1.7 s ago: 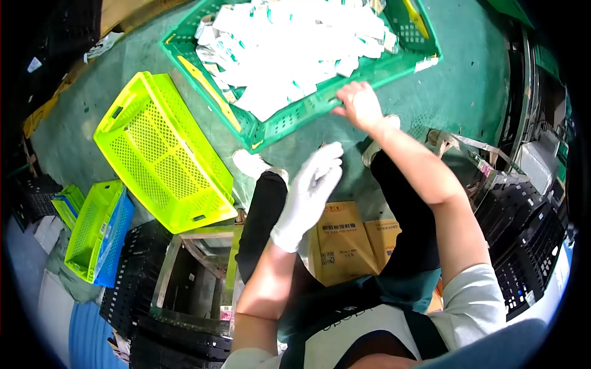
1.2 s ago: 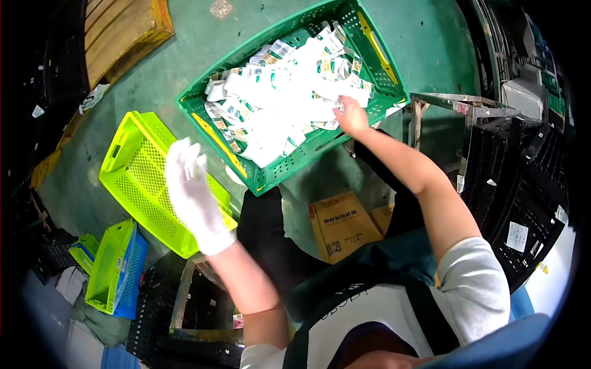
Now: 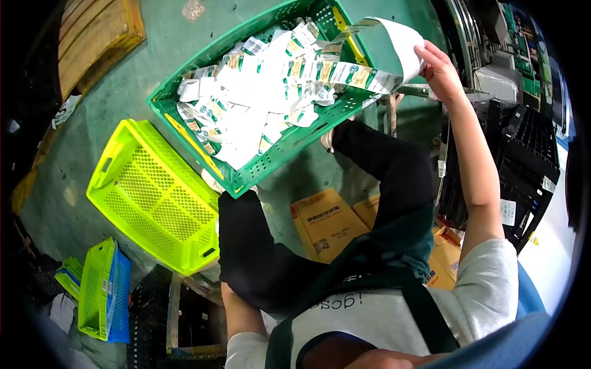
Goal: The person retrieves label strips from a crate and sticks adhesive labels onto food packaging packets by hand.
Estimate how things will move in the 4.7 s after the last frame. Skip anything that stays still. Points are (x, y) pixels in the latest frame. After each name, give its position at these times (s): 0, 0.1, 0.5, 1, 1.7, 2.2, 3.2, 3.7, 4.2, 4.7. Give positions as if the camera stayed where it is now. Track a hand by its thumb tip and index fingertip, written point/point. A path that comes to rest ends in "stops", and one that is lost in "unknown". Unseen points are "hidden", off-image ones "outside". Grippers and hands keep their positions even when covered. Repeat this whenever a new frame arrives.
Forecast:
long strip of printed product labels: (399, 51) (429, 55) (496, 97) (424, 50) (411, 64) (393, 60) (369, 356) outside (390, 367) (485, 322)
strip of small green QR stickers: hidden hidden hidden hidden hidden hidden hidden hidden (455, 302) (464, 292)
left hand: (214, 216)/(209, 216) (216, 219)/(210, 219) (173, 195)/(167, 187) (282, 105)/(275, 93) (257, 120)/(248, 119) (248, 113)/(245, 112) outside outside outside (462, 345)/(472, 332)
right hand: (418, 47)/(409, 43) (454, 53)/(441, 43) (515, 110)/(508, 90) (436, 66)/(429, 51) (425, 78)/(418, 70) (423, 61)/(415, 53) (371, 288)/(369, 282) (382, 290)/(379, 286) (403, 298)/(400, 293) (484, 343)/(488, 339)

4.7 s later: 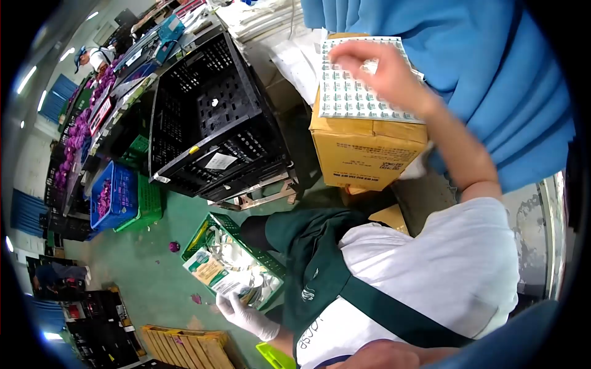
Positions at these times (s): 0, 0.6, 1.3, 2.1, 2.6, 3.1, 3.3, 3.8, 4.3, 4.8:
long strip of printed product labels: (214, 274) (238, 287) (222, 351) (243, 327) (239, 354) (243, 338) (261, 332) (263, 332) (255, 328) (272, 330)
strip of small green QR stickers: (374, 67) (334, 19) (238, 305) (260, 300) (262, 308) (271, 311) (263, 304) (260, 306) (256, 304) (265, 309)
left hand: (231, 295)/(222, 287) (254, 303)/(241, 297) (245, 364)/(234, 346) (249, 338)/(250, 332) (253, 355)/(246, 354) (244, 342)/(223, 340) (256, 331)/(229, 332) (250, 332)/(240, 325) (245, 326)/(241, 324) (256, 327)/(260, 325)
right hand: (341, 67)/(330, 57) (327, 32)/(325, 28) (213, 330)/(211, 327) (229, 305)/(225, 307) (230, 303)/(225, 305) (231, 311)/(226, 314) (230, 312)/(225, 316) (234, 309)/(225, 315) (233, 312)/(234, 310) (242, 317)/(232, 326)

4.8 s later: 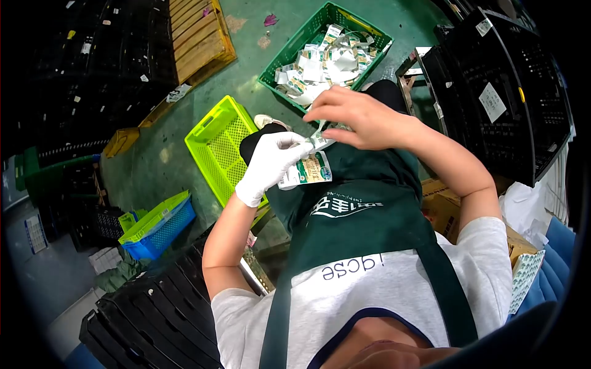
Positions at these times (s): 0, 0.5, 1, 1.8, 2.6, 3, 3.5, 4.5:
long strip of printed product labels: (307, 171) (308, 171) (303, 166) (318, 147) (312, 113) (316, 113) (314, 112) (312, 110)
strip of small green QR stickers: (319, 139) (315, 148) (314, 141) (371, 323) (341, 328) stops
left hand: (308, 147)/(309, 149) (300, 149)/(303, 150) (288, 142)/(298, 144) (313, 297)/(326, 288) (291, 115)/(296, 114) (299, 112)/(312, 105) stops
right hand: (330, 133)/(314, 119) (330, 140)/(310, 139) (357, 118)/(339, 103) (394, 85)/(385, 75) (329, 116)/(334, 123) (338, 106)/(336, 112) (335, 121)/(339, 121) (330, 118)/(335, 116)

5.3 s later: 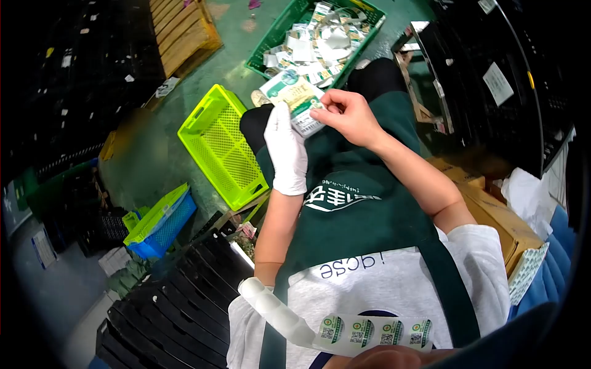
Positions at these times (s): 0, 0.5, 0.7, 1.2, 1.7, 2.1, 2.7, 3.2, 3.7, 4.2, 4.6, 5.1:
long strip of printed product labels: (297, 101) (299, 89) (302, 99) (283, 105) (295, 106) (290, 109) (296, 109) (291, 94) (294, 100) (301, 103) (298, 117) (294, 116)
left hand: (280, 105)/(294, 95) (316, 129)/(317, 115) (312, 131)/(321, 119) (290, 126)/(295, 113) (295, 122)/(299, 110) (287, 119)/(300, 123) (290, 123)/(300, 122) (304, 134)/(307, 121) (303, 134)/(308, 124) (310, 132)/(313, 119) (282, 119)/(287, 105) (276, 114)/(280, 98)
right hand: (315, 114)/(328, 114) (317, 98)/(325, 100) (314, 92)/(319, 94) (318, 92)/(315, 100) (314, 109)/(317, 111) (316, 117)/(314, 101) (314, 116)/(313, 113) (309, 83)/(310, 86) (305, 85)/(308, 88) (306, 94)/(312, 95) (324, 94)/(320, 74) (321, 121)/(313, 103)

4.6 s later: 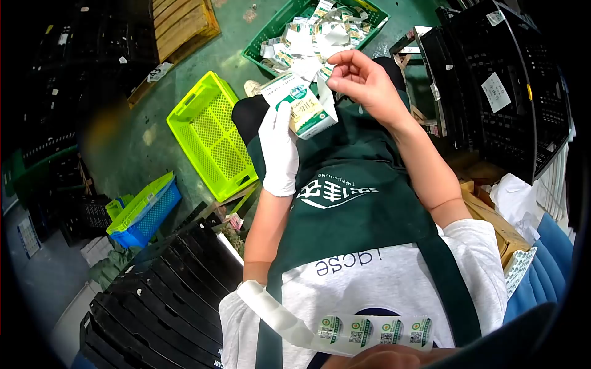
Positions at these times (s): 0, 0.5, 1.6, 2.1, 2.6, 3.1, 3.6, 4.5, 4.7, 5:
long strip of printed product labels: (301, 105) (298, 103) (299, 101) (297, 100) (316, 101) (293, 88) (289, 85) (263, 63) (258, 92) (287, 104)
left hand: (284, 105)/(290, 92) (279, 100)/(283, 84) (277, 96)/(289, 86) (276, 95)/(285, 82) (312, 111)/(319, 104) (296, 99)/(295, 84) (284, 87)/(290, 81) (227, 62)/(232, 52) (220, 87)/(214, 78) (225, 94)/(224, 110)
right hand: (332, 83)/(329, 64) (327, 110)/(320, 91) (323, 109)/(318, 92) (317, 111)/(324, 107) (329, 79)/(324, 88) (318, 96)/(317, 94) (324, 87)/(307, 63) (346, 34)/(345, 32) (339, 47)/(339, 47) (323, 58)/(332, 60)

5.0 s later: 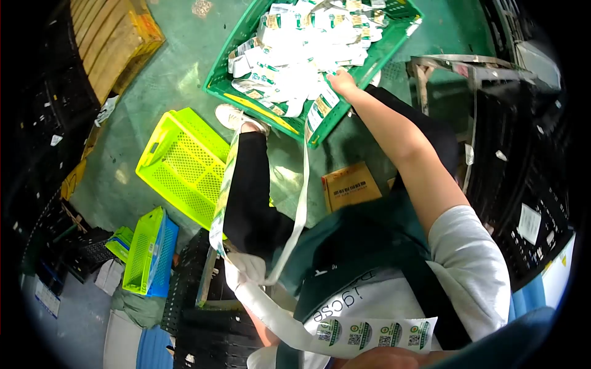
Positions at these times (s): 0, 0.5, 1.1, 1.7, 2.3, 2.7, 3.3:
long strip of printed product labels: (300, 212) (284, 169) (357, 177) (305, 171) (284, 179) (203, 363) (265, 188)
left hand: (228, 266)/(235, 276) (217, 235)/(224, 232) (232, 255)/(241, 263) (231, 261)/(240, 260) (183, 284)/(176, 266) (169, 325)/(161, 319) (215, 294)/(189, 277)
right hand: (325, 77)/(335, 74) (301, 77)/(302, 80) (372, 66)/(376, 58) (380, 108)/(373, 99) (380, 26)/(384, 26) unknown

